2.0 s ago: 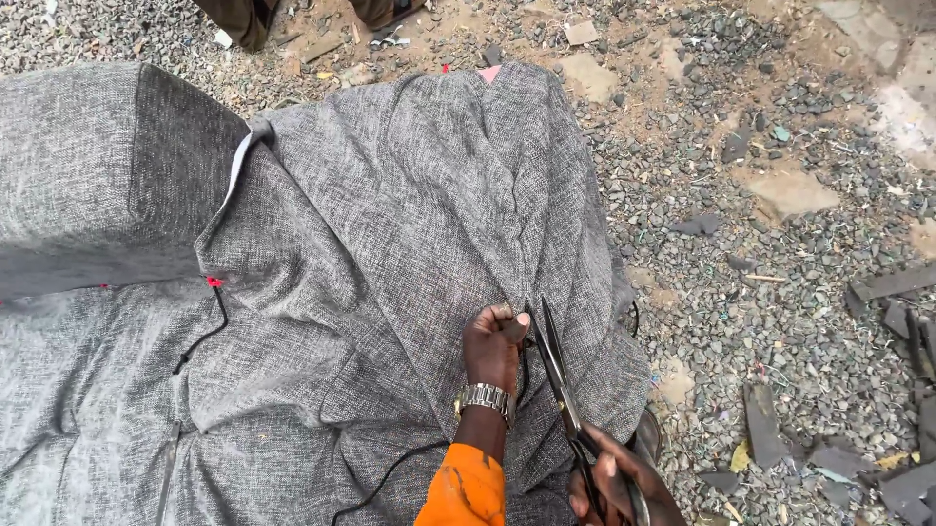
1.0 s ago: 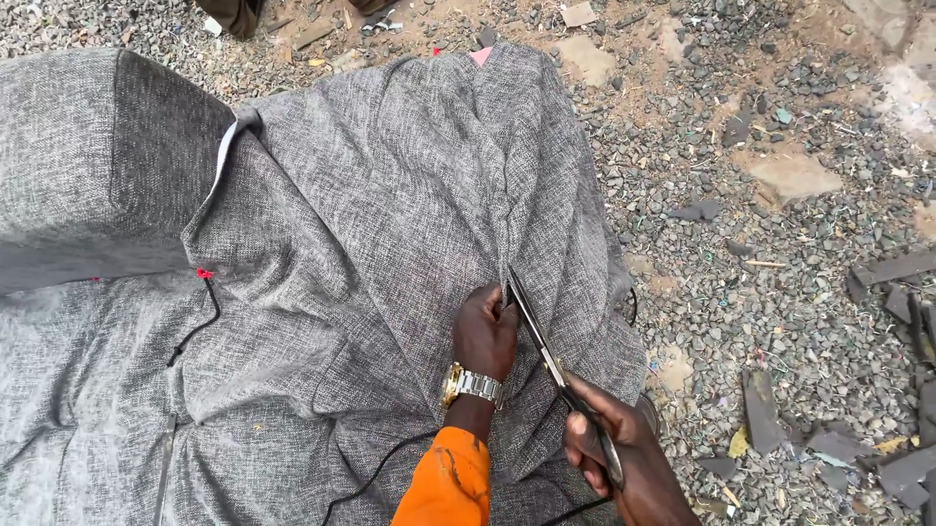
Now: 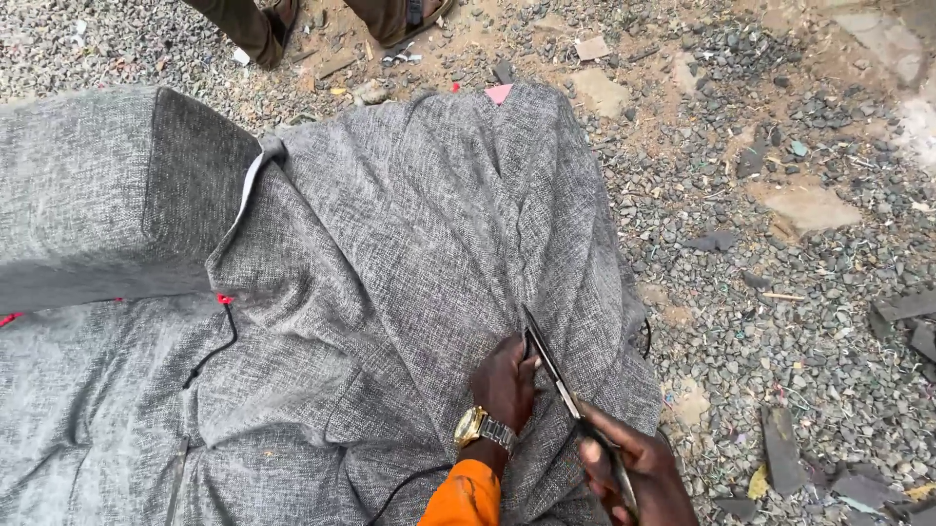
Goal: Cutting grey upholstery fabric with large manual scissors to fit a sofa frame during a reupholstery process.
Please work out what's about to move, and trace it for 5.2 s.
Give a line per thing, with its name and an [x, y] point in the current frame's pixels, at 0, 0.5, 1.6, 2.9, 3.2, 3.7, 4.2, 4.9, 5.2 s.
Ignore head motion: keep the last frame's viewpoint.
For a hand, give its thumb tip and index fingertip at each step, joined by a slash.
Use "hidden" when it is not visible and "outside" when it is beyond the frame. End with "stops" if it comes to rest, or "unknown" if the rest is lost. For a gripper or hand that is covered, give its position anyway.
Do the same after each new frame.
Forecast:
large metal scissors: [569, 402] [701, 327] [563, 413] [562, 401] [548, 401] [544, 393] [547, 387] [565, 386] [565, 354]
left hand: [528, 348]/[525, 357] [538, 331]/[524, 337] [518, 327]/[523, 329] [530, 337]/[530, 342] [506, 340]/[520, 344] [520, 343]/[518, 354] [516, 341]/[521, 365] [522, 341]/[519, 361] [525, 339]/[520, 345]
right hand: [586, 451]/[587, 408] [742, 396]/[712, 335] [580, 475]/[581, 424] [594, 437]/[576, 410] [578, 426]/[560, 408] [553, 432]/[560, 396] [561, 427]/[564, 390] [598, 414]/[572, 388] unknown

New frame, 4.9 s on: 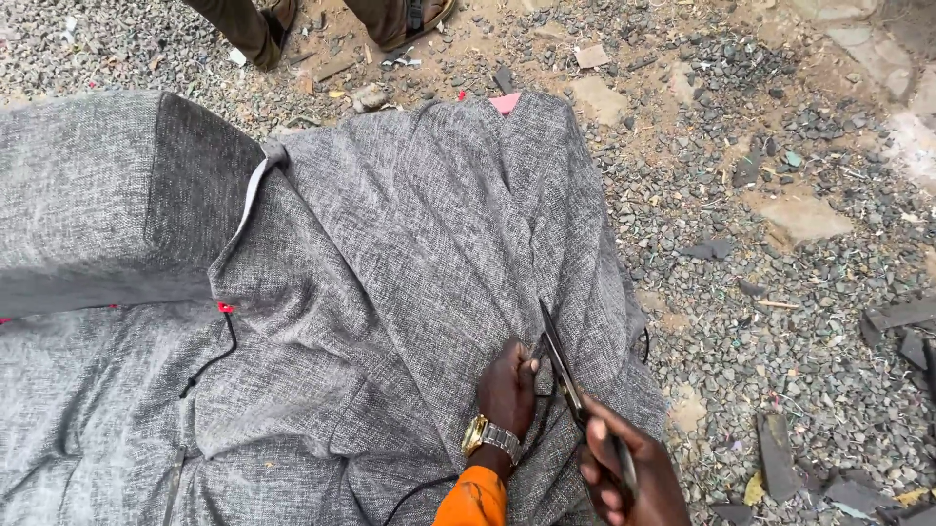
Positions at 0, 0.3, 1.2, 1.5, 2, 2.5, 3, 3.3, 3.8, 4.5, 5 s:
large metal scissors: [573, 397] [573, 366] [573, 282] [592, 347] [570, 421] [565, 404] [577, 387] [586, 377] [581, 381] [590, 380] [649, 359]
left hand: [531, 353]/[525, 372] [533, 351]/[528, 356] [528, 321]/[520, 322] [515, 323]/[515, 331] [519, 334]/[512, 316] [524, 329]/[521, 324] [543, 345]/[545, 352] [548, 337]/[543, 357] [548, 341]/[550, 365] [544, 347]/[553, 352] [548, 348]/[547, 367]

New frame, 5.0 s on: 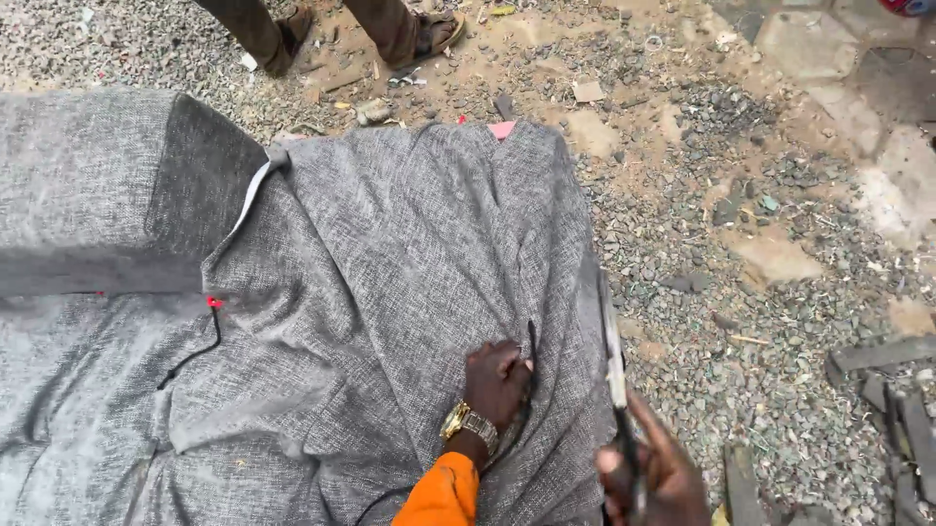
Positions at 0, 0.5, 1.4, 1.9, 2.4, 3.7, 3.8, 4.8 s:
large metal scissors: [616, 377] [564, 466] [559, 437] [566, 468] hidden [532, 428] stops
left hand: [524, 363]/[522, 380] [492, 375]/[492, 399] [501, 319]/[500, 327] [516, 343]/[504, 345] [506, 340]/[494, 322] [499, 335]/[496, 330] stops
right hand: [607, 460]/[637, 394] [549, 518]/[564, 479] [532, 458]/[532, 455] [550, 495]/[580, 470] unknown

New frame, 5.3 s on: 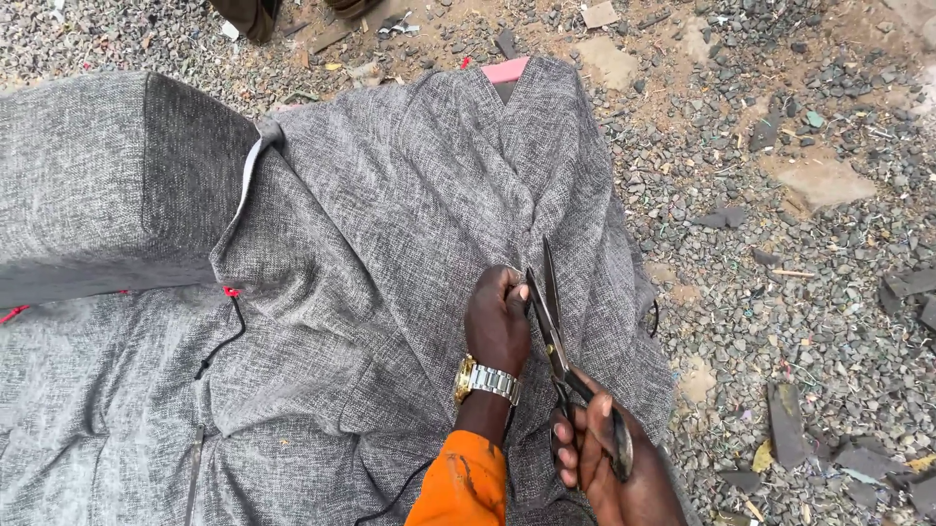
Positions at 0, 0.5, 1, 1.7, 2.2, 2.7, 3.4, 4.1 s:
large metal scissors: [557, 354] [575, 363] [578, 363] [584, 345] [614, 319] [586, 369] [583, 358] [584, 328]
left hand: [516, 285]/[518, 297] [517, 323]/[521, 291] [523, 313]/[531, 317] [520, 318]/[529, 319] [533, 285]/[520, 278] [518, 261]/[520, 273] [519, 251]/[515, 259] [521, 255]/[528, 272]
right hand: [601, 398]/[571, 369] [602, 417]/[595, 374] [610, 400]/[595, 361] [632, 365]/[629, 356] [626, 374]/[635, 328] [620, 434]/[605, 383] [619, 421]/[605, 367] [619, 383]/[607, 333]

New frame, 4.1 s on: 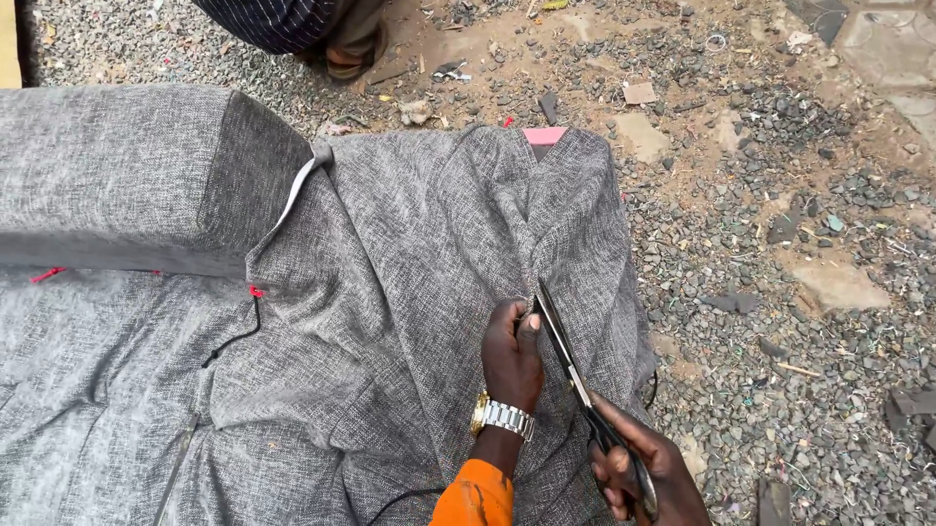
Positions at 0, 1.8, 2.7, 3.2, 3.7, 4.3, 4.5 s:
large metal scissors: [579, 389] [626, 336] [608, 249] [612, 315] [612, 435] [606, 435] [597, 429]
left hand: [530, 310]/[534, 326] [519, 374]/[536, 345] [523, 288]/[520, 295] [547, 332]/[547, 330] [565, 354]/[552, 332] [561, 359]/[552, 352] [559, 364]/[549, 355]
right hand: [604, 449]/[600, 398] [696, 387]/[707, 291] [564, 290]/[614, 267] [594, 364]/[627, 324] [620, 510]/[622, 445] [619, 502]/[618, 444] [600, 494]/[608, 432]

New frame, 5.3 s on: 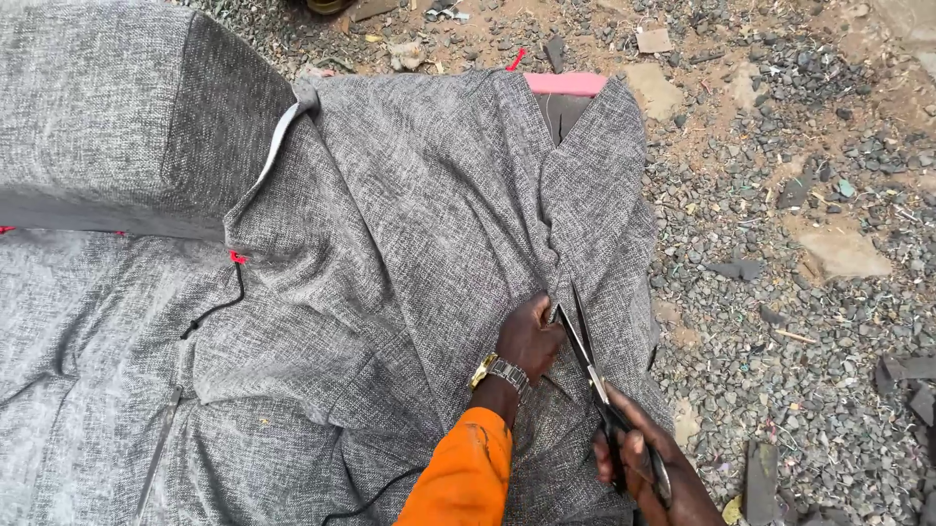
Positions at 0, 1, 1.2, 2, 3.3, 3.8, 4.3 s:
large metal scissors: [597, 384] hidden hidden [603, 401] [571, 392] [573, 377] [585, 368]
left hand: [560, 333]/[556, 309] [565, 330]/[557, 341] [564, 333]/[559, 342] [550, 283]/[545, 288] [520, 285]/[527, 297] [528, 284]/[530, 297] [538, 297]/[543, 314]

